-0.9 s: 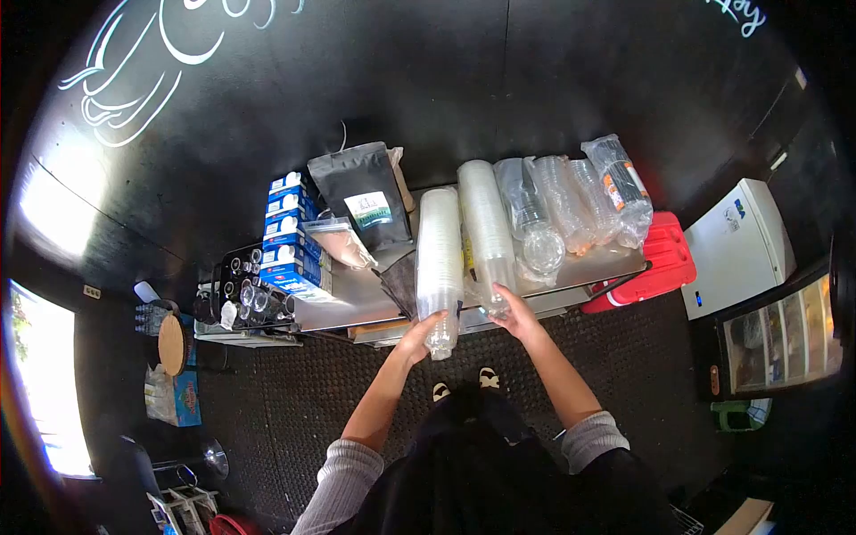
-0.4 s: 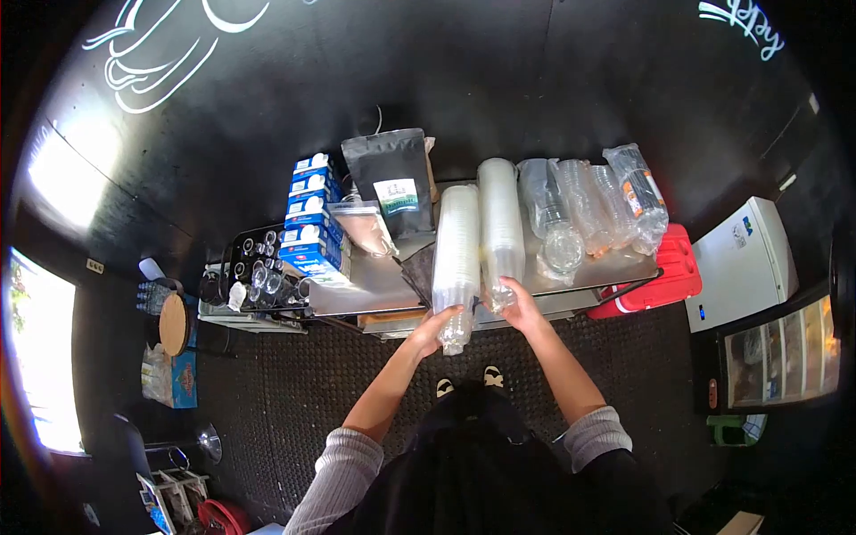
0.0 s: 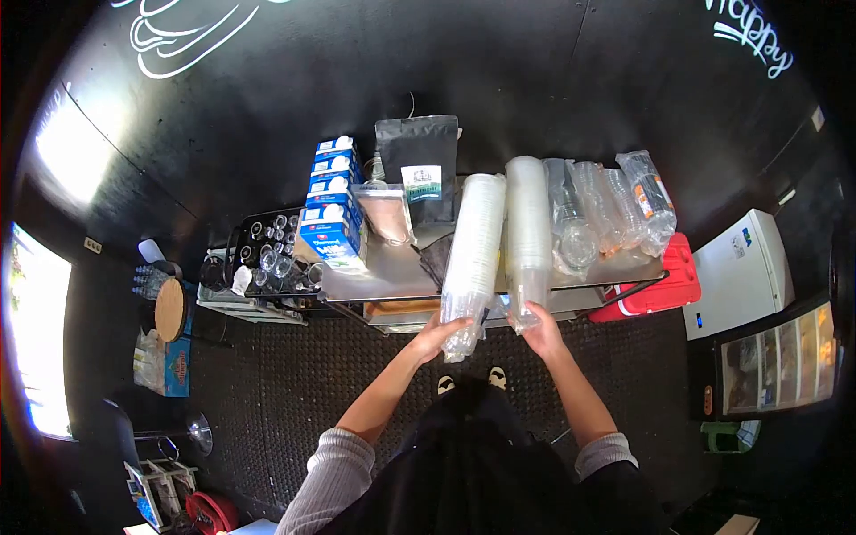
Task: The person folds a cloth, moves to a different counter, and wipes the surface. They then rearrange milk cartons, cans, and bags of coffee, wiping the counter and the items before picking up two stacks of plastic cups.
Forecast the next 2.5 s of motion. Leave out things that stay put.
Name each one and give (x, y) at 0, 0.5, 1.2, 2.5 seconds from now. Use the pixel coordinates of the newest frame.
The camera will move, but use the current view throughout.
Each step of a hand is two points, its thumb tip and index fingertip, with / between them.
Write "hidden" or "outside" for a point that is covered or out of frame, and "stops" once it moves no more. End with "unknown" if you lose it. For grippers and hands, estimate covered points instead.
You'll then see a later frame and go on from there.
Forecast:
wrapped stack of plastic cups: (472, 262) (447, 301) (245, 346) (232, 257)
wrapped stack of plastic cups: (528, 238) (534, 272) (286, 296) (259, 228)
left hand: (470, 320)/(466, 308) (451, 393)/(444, 362) (274, 397)/(280, 377) (254, 269)/(258, 269)
right hand: (528, 301)/(520, 295) (531, 377)/(540, 335) (346, 383)/(345, 332) (287, 248)/(299, 233)

